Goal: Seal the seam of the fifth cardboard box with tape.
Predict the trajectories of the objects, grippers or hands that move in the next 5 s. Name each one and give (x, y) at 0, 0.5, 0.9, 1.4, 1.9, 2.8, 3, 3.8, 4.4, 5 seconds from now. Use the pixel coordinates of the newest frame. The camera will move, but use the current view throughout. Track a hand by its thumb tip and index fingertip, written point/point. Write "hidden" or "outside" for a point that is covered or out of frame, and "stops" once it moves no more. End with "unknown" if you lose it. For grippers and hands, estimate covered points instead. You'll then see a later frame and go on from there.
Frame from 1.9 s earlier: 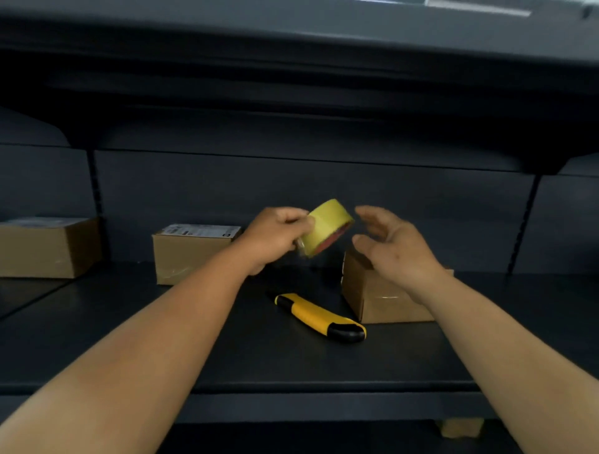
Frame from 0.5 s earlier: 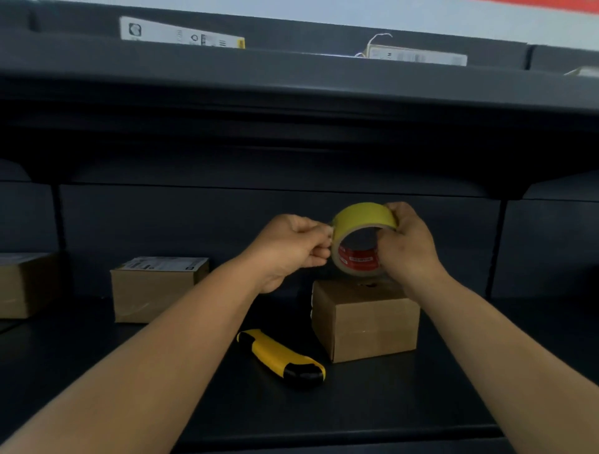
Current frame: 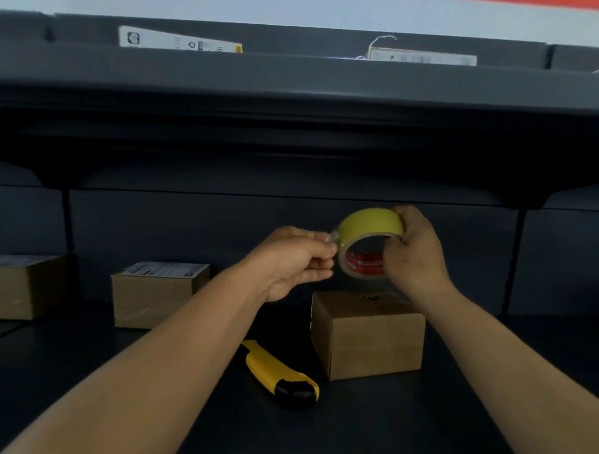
yellow tape roll: (371, 243) (372, 251) (365, 257) (367, 261) (308, 229) (377, 234) (408, 250) (415, 252) (411, 244) (404, 254)
yellow and black utility knife: (279, 374) (279, 374) (279, 374) (279, 374) (279, 374) (451, 306) (451, 335) hidden hidden hidden
left hand: (340, 252)/(338, 241) (350, 262)/(344, 231) (339, 239)/(342, 232) (336, 256)/(335, 254) (280, 233)/(281, 232) (345, 231)/(343, 230) (376, 243)/(375, 241) (385, 252)/(376, 237) (355, 241)/(360, 232) (362, 244)/(368, 254)
right hand: (388, 234)/(386, 203) (391, 239)/(379, 219) (369, 242)/(373, 226) (374, 241)/(378, 226) (254, 326)/(255, 306) (445, 295)/(445, 314) (454, 340)/(451, 334) (410, 270)/(396, 246) (407, 245)/(405, 244) (407, 258)/(404, 249)

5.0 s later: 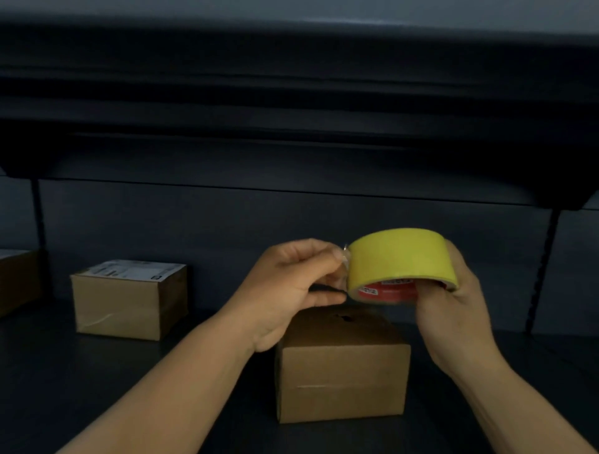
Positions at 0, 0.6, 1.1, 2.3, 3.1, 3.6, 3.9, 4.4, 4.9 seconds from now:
yellow tape roll: (401, 265) (393, 266) (402, 266) (399, 267) (425, 257) (399, 267) (399, 268) (392, 274) (400, 271)
left hand: (346, 251)/(353, 264) (330, 252)/(333, 263) (325, 249)/(341, 247) (338, 280)/(333, 281) (323, 259)/(325, 268) (340, 274)/(333, 264) (345, 267)/(340, 268) (333, 276)/(343, 282) (342, 257)/(328, 279)
right hand: (407, 268)/(401, 258) (392, 261)/(382, 242) (399, 262)/(395, 244) (401, 269)/(398, 257) (428, 256)/(424, 244) (405, 269)/(399, 257) (404, 268)/(399, 259) (398, 275)/(393, 267) (408, 276)/(402, 270)

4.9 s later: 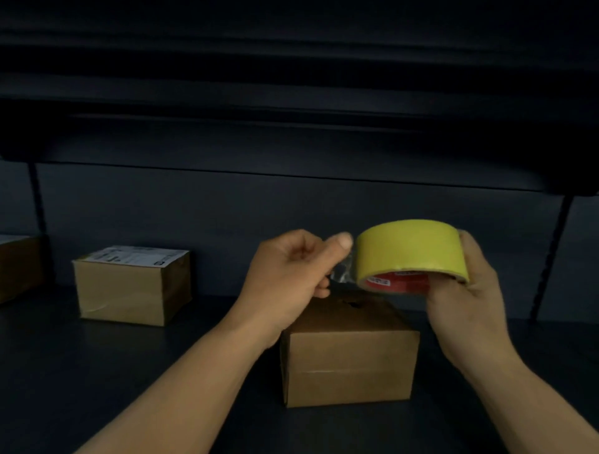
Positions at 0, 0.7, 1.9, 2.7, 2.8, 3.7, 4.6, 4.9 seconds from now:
yellow tape roll: (411, 256) (396, 253) (390, 237) (380, 255) (384, 255) (380, 266) (418, 247) (385, 259)
left hand: (353, 241)/(337, 264) (333, 246)/(341, 253) (349, 239)/(356, 255) (354, 242)/(349, 248) (359, 241)/(352, 249) (363, 260)/(368, 261) (300, 165)/(308, 179) (335, 219)/(340, 235)
right hand: (418, 262)/(413, 255) (379, 264)/(399, 237) (338, 279)/(338, 216) (366, 248)/(348, 228) (364, 251)/(351, 235) (363, 249)/(359, 253) (417, 225)/(415, 234) (382, 234)/(382, 244)

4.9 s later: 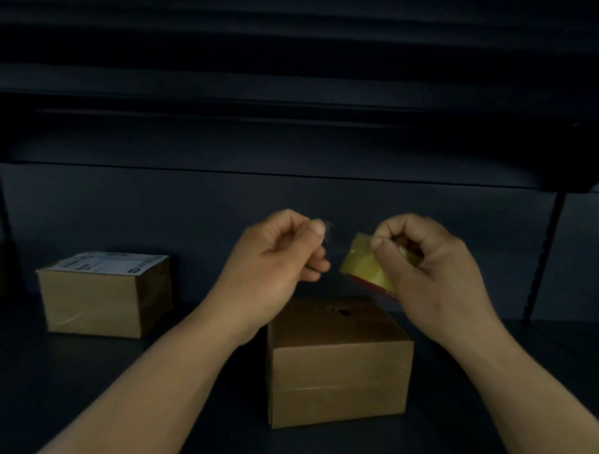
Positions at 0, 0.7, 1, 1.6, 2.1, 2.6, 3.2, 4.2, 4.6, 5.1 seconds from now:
yellow tape roll: (376, 265) (372, 273) (369, 276) (357, 262) (355, 234) (401, 236) (423, 284) (410, 278) stops
left hand: (321, 222)/(327, 240) (328, 239)/(316, 234) (318, 230)/(328, 238) (325, 229)/(325, 250) (303, 227)/(309, 233) (323, 237)/(326, 257) (313, 282)/(297, 300) (324, 291)/(287, 302) (311, 294)/(285, 304) (354, 369)/(321, 294)
right hand: (372, 238)/(372, 248) (369, 241)/(369, 253) (363, 249)/(363, 258) (363, 242)/(360, 185) (404, 253)/(370, 205) (413, 220)/(406, 214) (411, 250)/(411, 237) (398, 245)/(379, 234) stops

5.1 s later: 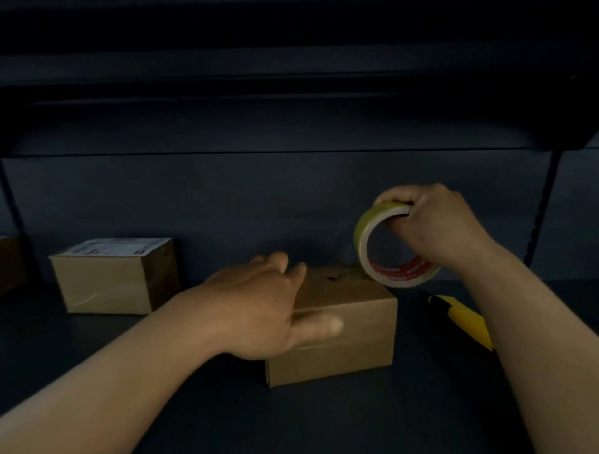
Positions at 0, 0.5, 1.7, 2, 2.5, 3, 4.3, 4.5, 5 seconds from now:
yellow tape roll: (397, 244) (393, 244) (413, 264) (409, 271) (404, 270) (400, 270) (411, 227) (390, 244) (378, 243)
plain brown cardboard box: (329, 325) (329, 325) (329, 325) (329, 325) (329, 325) (309, 322) (326, 291) (315, 297) (291, 299)
left hand: (344, 324)/(316, 262) (342, 234)/(333, 244) (319, 251)/(313, 264) (296, 250)/(294, 252) (281, 220)/(274, 234) (351, 231)/(332, 243) (338, 282)/(317, 235) (322, 288)/(314, 243) (365, 256)/(331, 203)
right hand: (387, 211)/(368, 203) (382, 213)/(362, 201) (421, 266)/(406, 254) (419, 272)/(400, 246) (409, 263)/(395, 247) (407, 262)/(399, 256) (419, 203)/(411, 177) (396, 222)/(390, 201) (386, 222)/(377, 196)

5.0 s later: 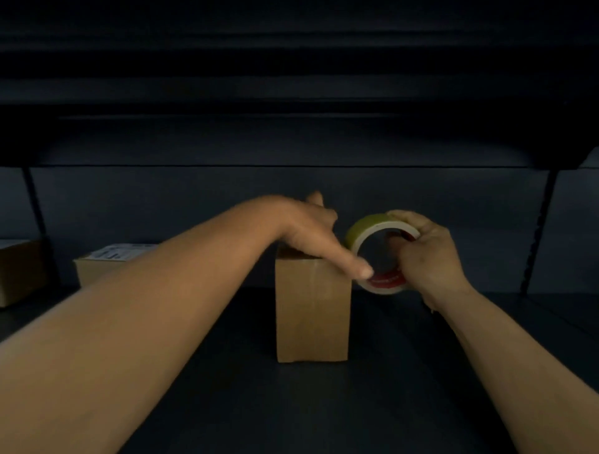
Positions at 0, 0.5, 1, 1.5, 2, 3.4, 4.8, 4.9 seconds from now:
yellow tape roll: (384, 254) (361, 216) (385, 244) (404, 266) (404, 288) (395, 299) (409, 301) (408, 301)
plain brown cardboard box: (314, 300) (346, 292) (330, 304) (324, 309) (322, 310) (308, 310) (317, 318) (317, 324)
left hand: (373, 265)/(339, 215) (355, 281)/(345, 229) (309, 306)/(305, 263) (300, 314)/(298, 267) (298, 318)/(296, 272) (372, 275)/(347, 261) (392, 245)/(390, 273) (395, 253)/(386, 280)
right hand: (391, 234)/(383, 210) (350, 229)/(358, 215) (397, 229)/(384, 201) (408, 244)/(383, 231) (402, 265)/(381, 254) (387, 274)/(373, 276) (393, 284)/(400, 265) (390, 285)/(398, 265)

